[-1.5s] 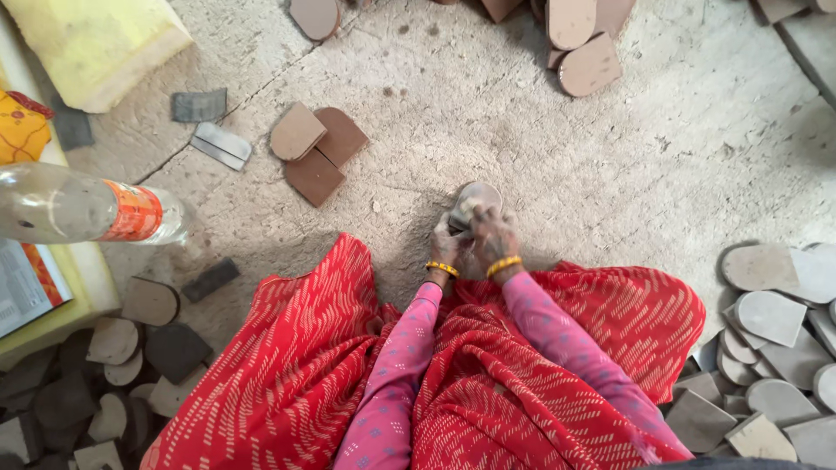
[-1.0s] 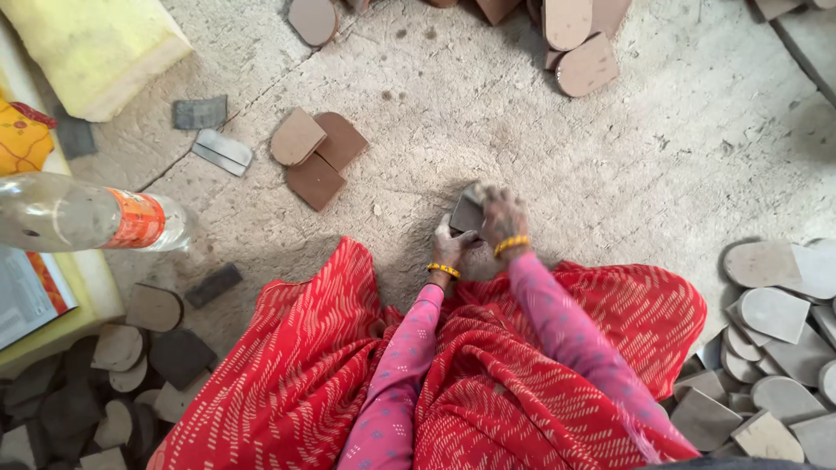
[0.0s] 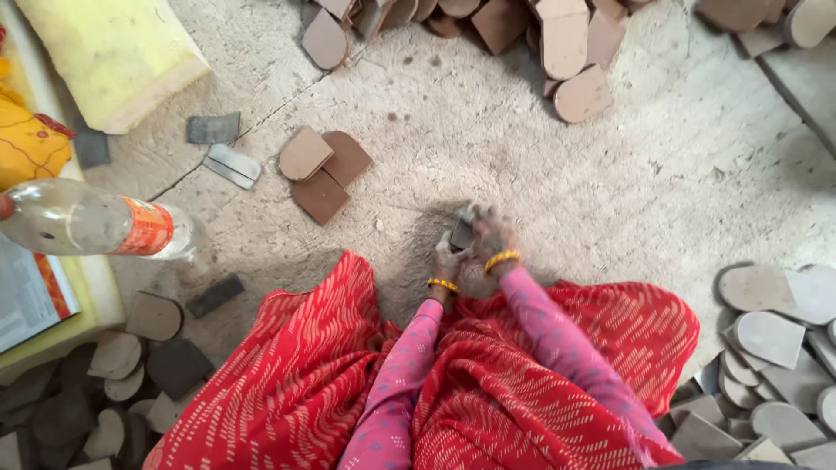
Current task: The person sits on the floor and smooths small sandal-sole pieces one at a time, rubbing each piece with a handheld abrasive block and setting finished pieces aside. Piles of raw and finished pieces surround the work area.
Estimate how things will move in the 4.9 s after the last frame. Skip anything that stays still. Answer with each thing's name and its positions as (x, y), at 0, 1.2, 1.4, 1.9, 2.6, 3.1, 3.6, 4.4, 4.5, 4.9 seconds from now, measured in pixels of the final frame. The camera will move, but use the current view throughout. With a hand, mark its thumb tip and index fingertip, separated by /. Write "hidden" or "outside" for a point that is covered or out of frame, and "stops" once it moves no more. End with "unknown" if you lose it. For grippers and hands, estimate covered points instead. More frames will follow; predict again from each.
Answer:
grey-brown rounded heel piece: (464, 231) (469, 228) (479, 223) (477, 226) (470, 226) (479, 223) stops
grey folded sandpaper pad: (470, 214) (480, 206) (464, 239) (467, 237) (470, 220) (459, 236) stops
right hand: (478, 235)/(475, 225) (486, 232)/(482, 225) (477, 253)/(475, 242) (478, 261)/(479, 246) (468, 258)/(467, 225) (468, 249)/(463, 234) (474, 258)/(469, 235) (469, 247)/(470, 243) (473, 251)/(471, 241) (473, 246)/(466, 229)

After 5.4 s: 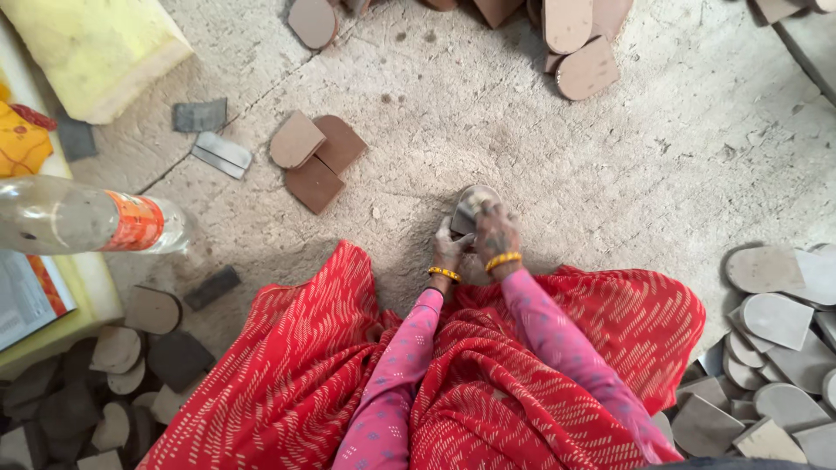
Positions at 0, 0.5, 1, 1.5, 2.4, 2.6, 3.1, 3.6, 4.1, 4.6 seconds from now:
grey folded sandpaper pad: (472, 208) (481, 194) (474, 192) (465, 200) (463, 214) (466, 207) (477, 193) (475, 193) (461, 212) (527, 201)
left hand: (479, 231)/(466, 217) (475, 231)/(466, 220) (477, 231)/(467, 219) (476, 222)/(458, 206) (473, 225)/(464, 213) (477, 232)/(462, 218) (474, 232)/(462, 220) (473, 231)/(464, 220) (473, 229)/(459, 215) (468, 214)/(463, 214)
right hand: (484, 222)/(480, 210) (495, 215)/(485, 202) (481, 220)/(478, 210) (468, 235)/(467, 207) (477, 230)/(472, 215) (475, 225)/(467, 206) (482, 221)/(478, 199) (479, 220)/(476, 204) (475, 234)/(469, 215) (518, 193)/(522, 182)

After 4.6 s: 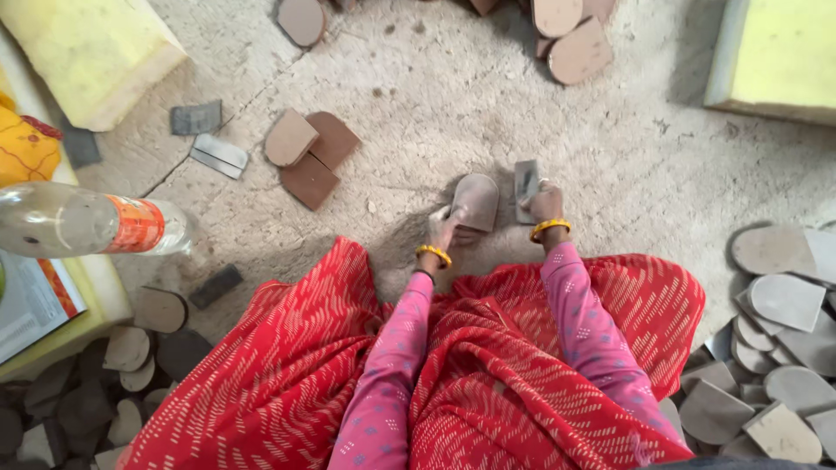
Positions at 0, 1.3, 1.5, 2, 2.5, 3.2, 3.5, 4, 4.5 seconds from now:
grey-brown rounded heel piece: (475, 202) (474, 227) (467, 245) (446, 186) (456, 191) stops
grey folded sandpaper pad: (526, 189) (522, 178) (524, 177) (506, 170) (470, 200) (474, 184) (472, 196) stops
left hand: (468, 205)/(463, 206) (483, 227)/(468, 194) (470, 228)/(458, 219) (443, 196)/(436, 195) (458, 209)/(445, 208) (459, 205)/(449, 204) (453, 195)/(443, 202) (457, 192)/(451, 191) (457, 199)/(453, 198)
right hand: (517, 182)/(521, 171) (516, 176)/(526, 172) (519, 176)/(524, 168) (503, 173)/(512, 173) (479, 223)/(478, 203) (481, 204)/(481, 195) (483, 214)/(484, 207) (486, 220)/(484, 213) (490, 216)/(485, 201)

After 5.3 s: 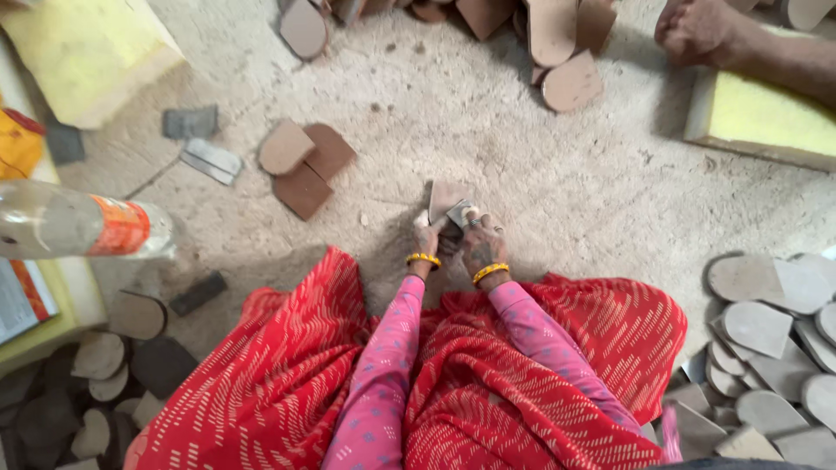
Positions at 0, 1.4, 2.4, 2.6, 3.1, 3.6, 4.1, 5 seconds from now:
grey folded sandpaper pad: (462, 215) (480, 230) (475, 214) (473, 224) (478, 224) (483, 224) (488, 224) (475, 216)
right hand: (473, 231)/(472, 224) (467, 209)/(493, 216) (471, 198)/(486, 201) (469, 196)/(484, 199) unknown

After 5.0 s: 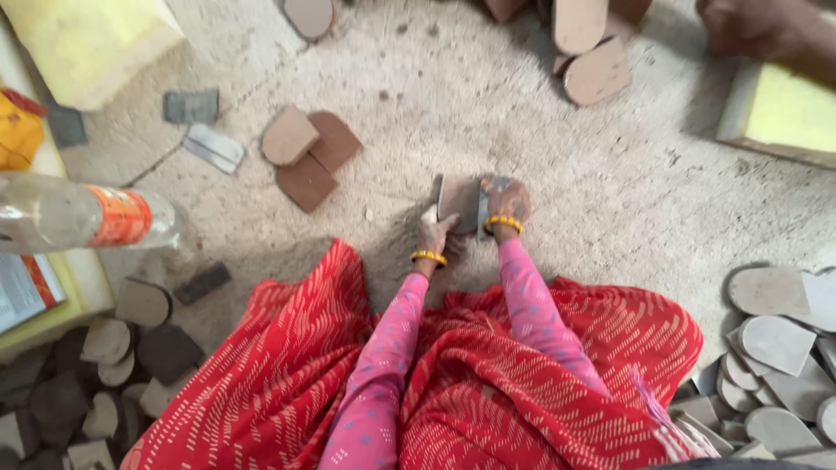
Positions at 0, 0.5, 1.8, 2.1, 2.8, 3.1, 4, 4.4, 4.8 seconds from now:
grey folded sandpaper pad: (486, 206) (487, 205) (488, 202) (485, 212) (479, 201) (480, 194) (479, 202) (475, 214) (472, 229)
right hand: (486, 190)/(500, 196) (482, 185)/(501, 192) (483, 182)/(503, 190) (477, 188)/(500, 190) (470, 182)/(492, 183) (475, 170)/(495, 177) (476, 177)/(495, 180) (467, 191)/(489, 195) (467, 199)/(489, 199)

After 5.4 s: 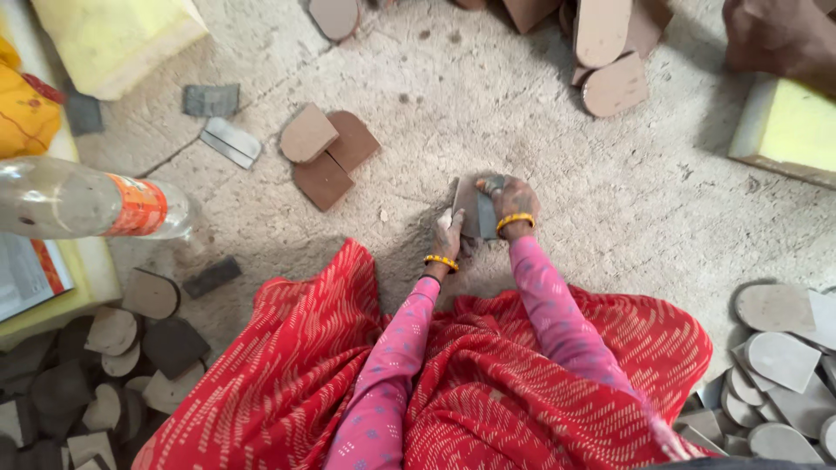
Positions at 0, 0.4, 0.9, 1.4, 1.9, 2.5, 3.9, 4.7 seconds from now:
grey folded sandpaper pad: (487, 208) (486, 223) (479, 201) (486, 189) (518, 216) (512, 215) (486, 213) (487, 212)
left hand: (463, 206)/(460, 214) (465, 210)/(462, 215) (458, 209)/(464, 224) (458, 205)/(465, 218) (451, 216)/(437, 192) (495, 212)/(479, 172) (478, 241)/(447, 189) (479, 251)/(450, 193)
right hand: (481, 182)/(502, 185) (492, 201)/(506, 203) (477, 180)/(490, 179) (478, 167)/(505, 172) (525, 191)/(549, 195) (508, 194)/(541, 194) (469, 213)/(496, 216) (474, 208)/(492, 213)

